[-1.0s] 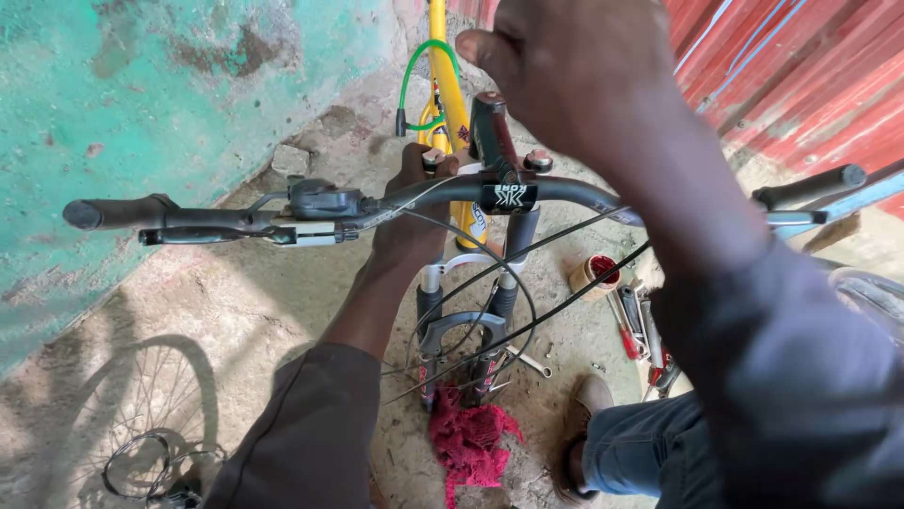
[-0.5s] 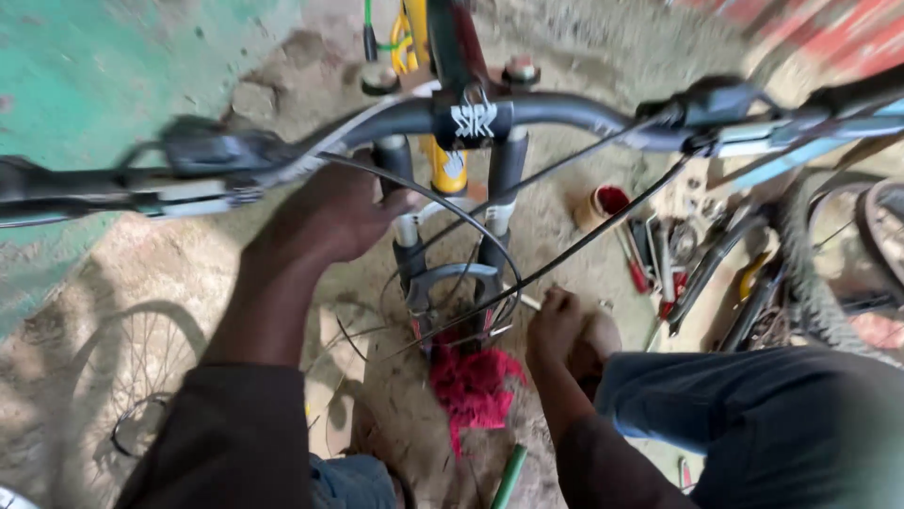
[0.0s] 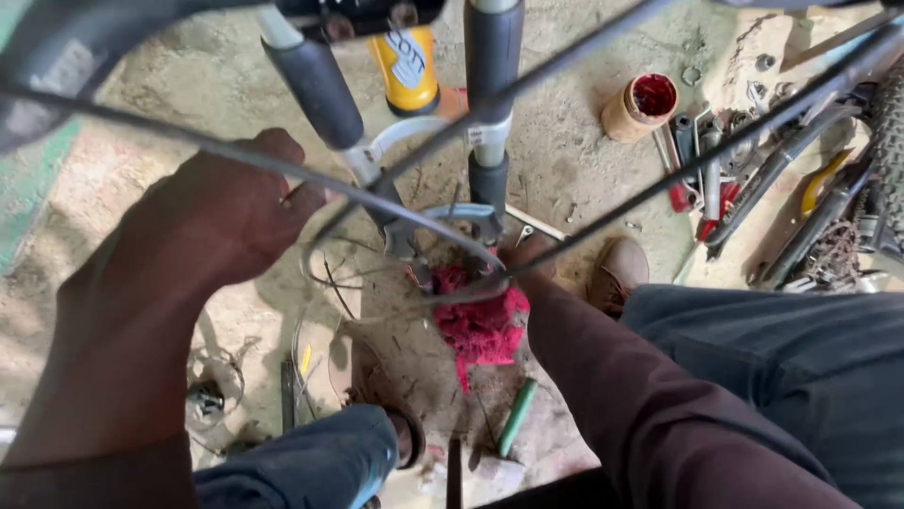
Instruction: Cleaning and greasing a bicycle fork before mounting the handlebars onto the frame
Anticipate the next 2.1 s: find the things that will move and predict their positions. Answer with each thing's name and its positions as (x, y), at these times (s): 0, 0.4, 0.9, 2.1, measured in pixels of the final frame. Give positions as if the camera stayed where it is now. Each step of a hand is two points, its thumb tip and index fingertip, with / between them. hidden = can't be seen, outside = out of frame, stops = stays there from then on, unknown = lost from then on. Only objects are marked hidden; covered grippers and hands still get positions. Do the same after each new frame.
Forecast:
left hand: (320, 182)/(295, 188) (224, 265)/(227, 252) unknown
right hand: (507, 228)/(522, 248) (541, 247)/(554, 252) unknown

